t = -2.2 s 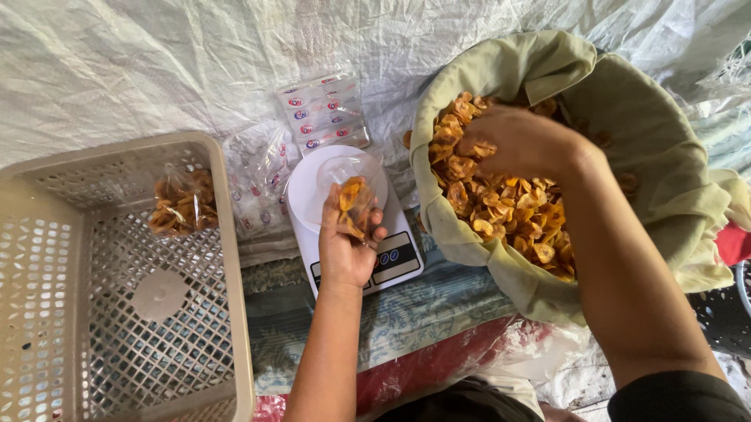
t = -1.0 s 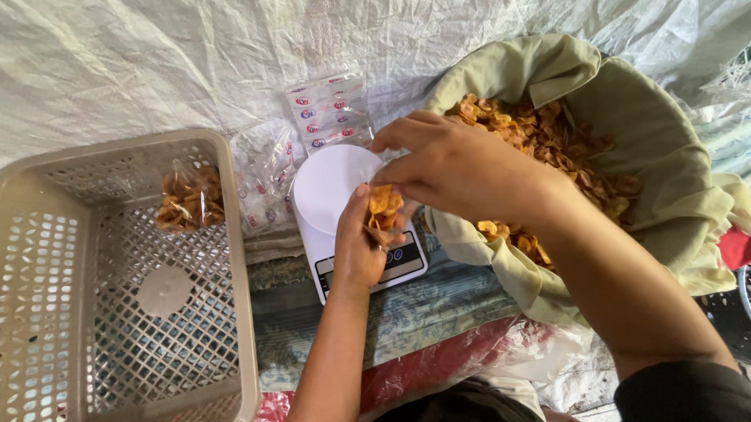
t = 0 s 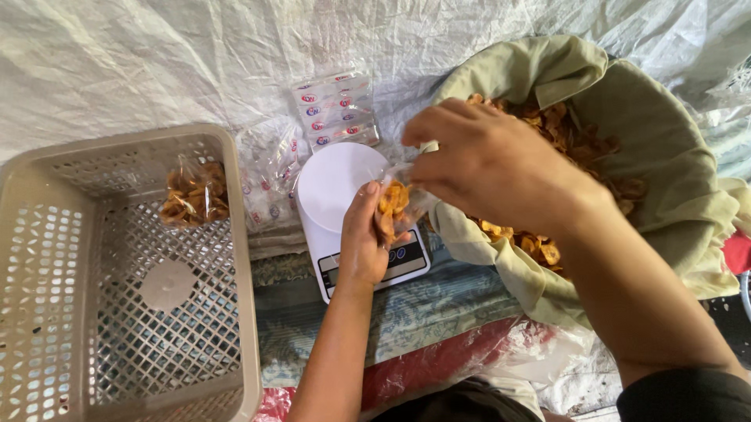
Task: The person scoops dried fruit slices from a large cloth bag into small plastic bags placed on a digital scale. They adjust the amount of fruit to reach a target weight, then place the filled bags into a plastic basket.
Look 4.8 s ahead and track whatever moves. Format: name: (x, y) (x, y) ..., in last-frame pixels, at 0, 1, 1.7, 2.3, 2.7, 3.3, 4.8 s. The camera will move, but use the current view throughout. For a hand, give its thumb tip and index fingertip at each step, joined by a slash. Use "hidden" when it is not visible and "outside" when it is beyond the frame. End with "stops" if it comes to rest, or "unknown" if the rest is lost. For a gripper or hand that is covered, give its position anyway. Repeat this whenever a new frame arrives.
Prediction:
small clear plastic bag of fruit slices: (393, 205) (376, 198) (379, 199) (373, 199) (383, 201) (375, 198) (376, 197)
left hand: (369, 186)/(386, 184) (353, 184)/(383, 181) (353, 182)/(387, 179) (347, 185)/(379, 184) (358, 185)/(384, 184) (347, 184)/(378, 185) (346, 180)/(379, 183)
right hand: (421, 187)/(412, 178) (472, 115)/(472, 100) (426, 140)/(409, 127) (458, 143)/(456, 136) (460, 128)/(460, 112) (448, 132)/(445, 116) (457, 145)/(447, 130)

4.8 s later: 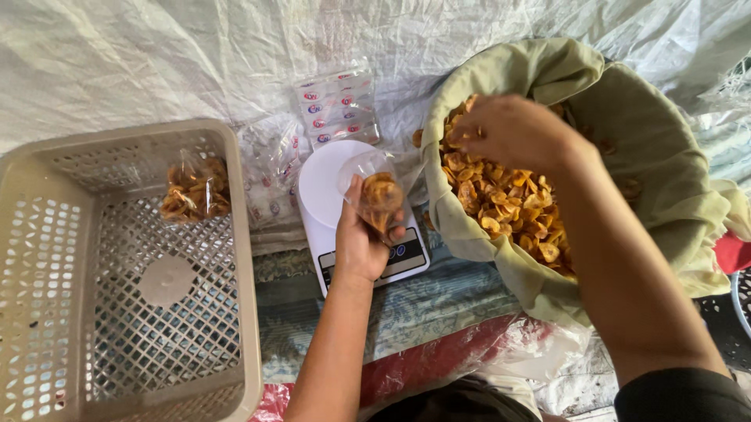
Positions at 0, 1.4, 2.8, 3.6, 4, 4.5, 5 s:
small clear plastic bag of fruit slices: (380, 197) (359, 178) (354, 180) (369, 164) (351, 200) (343, 144) (348, 190)
left hand: (352, 180)/(384, 183) (330, 190)/(338, 161) (349, 184)/(342, 160) (316, 190)/(332, 147) (337, 182)/(332, 188) (336, 190)/(333, 152) (314, 194)/(334, 164)
right hand: (462, 147)/(452, 132) (366, 157)/(363, 150) (377, 180)/(372, 154) (378, 153)/(366, 152) (369, 187)/(360, 174) (388, 142)/(377, 141) (366, 186)/(357, 176)

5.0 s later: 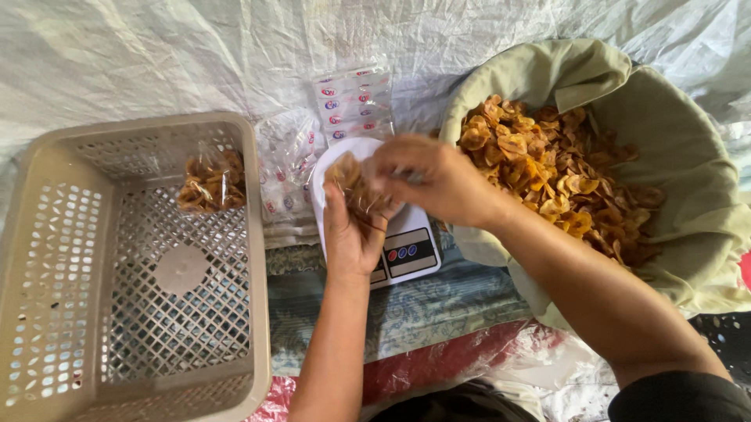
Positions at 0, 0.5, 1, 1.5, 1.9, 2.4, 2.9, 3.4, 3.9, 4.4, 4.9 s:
small clear plastic bag of fruit slices: (360, 186) (356, 197) (373, 187) (367, 177) (354, 177) (350, 168) (352, 176) (359, 177) stops
left hand: (326, 189)/(347, 160) (312, 189)/(345, 163) (338, 181)/(346, 162) (327, 174)/(327, 160) (320, 172)/(315, 165) (288, 177)/(290, 167) (287, 176)/(290, 166) (285, 177)/(287, 167) (298, 177)/(298, 167) (308, 181)/(310, 171) (324, 184)/(324, 174)
right hand: (379, 183)/(370, 172) (377, 182)/(365, 171) (386, 163)/(381, 145) (377, 156)/(372, 149) (358, 155)/(358, 148) (369, 171)/(365, 164) (398, 221)/(369, 182) (458, 141)/(448, 105) (504, 134)/(505, 121) (511, 145)/(504, 126) (517, 129)/(506, 118)

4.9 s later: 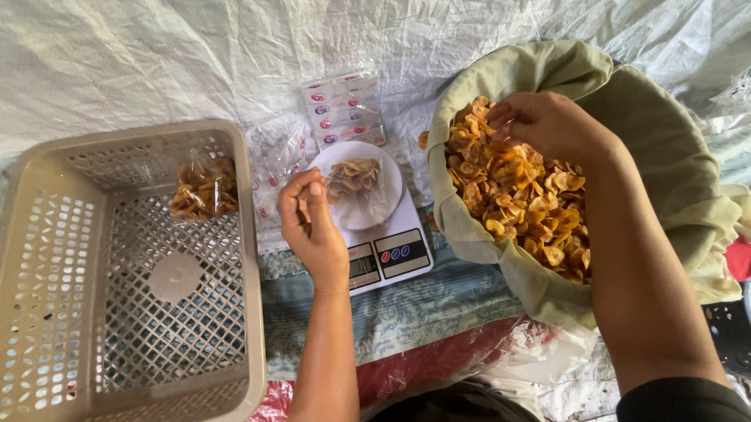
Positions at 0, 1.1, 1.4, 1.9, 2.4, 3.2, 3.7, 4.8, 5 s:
small clear plastic bag of fruit slices: (354, 181) (354, 181) (354, 181) (351, 176) (346, 176) (347, 164) (352, 169) (351, 177) (351, 177)
dried fruit slice: hidden (485, 142) (428, 162) (381, 220) hidden hidden hidden hidden hidden
left hand: (315, 187)/(315, 178) (315, 183)/(305, 164) (362, 223)/(337, 170) (365, 194)/(359, 186) (360, 190)/(354, 181) (356, 193)/(349, 192) (356, 190)/(348, 178) (332, 183)/(334, 176) (333, 183)/(335, 176)
right hand: (505, 129)/(494, 118) (487, 129)/(492, 128) (445, 156)/(436, 150) (397, 223)/(393, 212) (377, 206)/(367, 187) (369, 203)/(356, 187) (514, 141)/(503, 125) (515, 155)/(500, 149) (535, 152)/(535, 139)

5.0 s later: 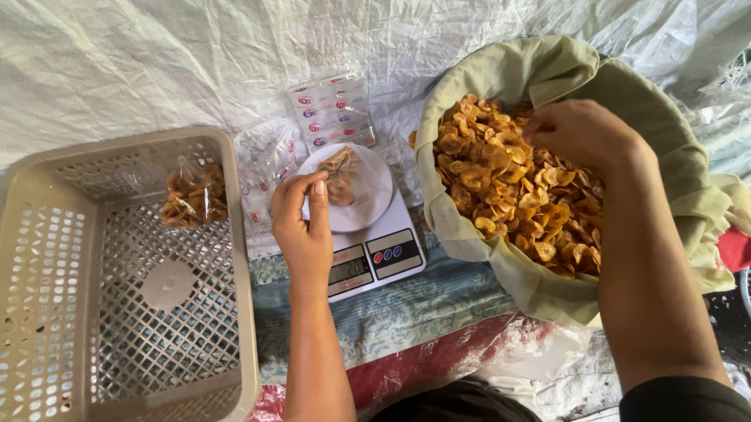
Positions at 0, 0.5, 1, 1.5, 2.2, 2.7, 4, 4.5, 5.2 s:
dried fruit slice: hidden hidden hidden hidden (468, 174) (393, 225) (340, 188) hidden hidden
left hand: (320, 185)/(322, 178) (316, 184)/(319, 176) (315, 185)/(317, 177) (311, 185)/(314, 178) (360, 220)/(328, 172) (352, 217)/(326, 177) (328, 198)/(319, 177) (323, 190)/(316, 174) (313, 188)/(308, 177)
right hand: (522, 146)/(522, 134) (531, 153)/(533, 133) (502, 170)/(481, 143) (510, 178)/(501, 158) (488, 171)/(472, 157) (399, 226)/(389, 215) (359, 189)/(354, 171) (499, 131)/(501, 120) (532, 148)/(528, 142)

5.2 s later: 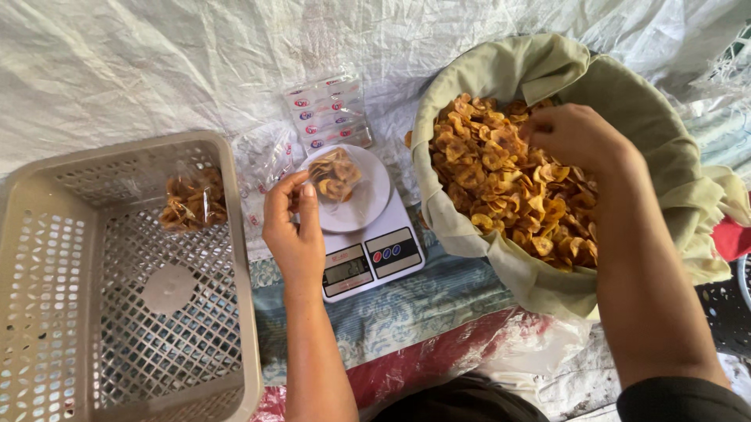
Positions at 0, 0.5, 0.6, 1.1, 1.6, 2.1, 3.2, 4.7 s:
left hand: (308, 187)/(304, 177) (306, 186)/(303, 177) (305, 185)/(304, 176) (306, 185)/(303, 177) (308, 185)/(307, 176) (308, 186)/(306, 178) (300, 188)/(299, 179) (280, 188)/(262, 172)
right hand: (525, 143)/(521, 137) (517, 126)/(523, 117) (523, 121)/(530, 108) (507, 137)/(514, 131) (522, 145)/(522, 138) (508, 131)/(519, 122) (486, 123)/(480, 115) (509, 113)/(511, 103)

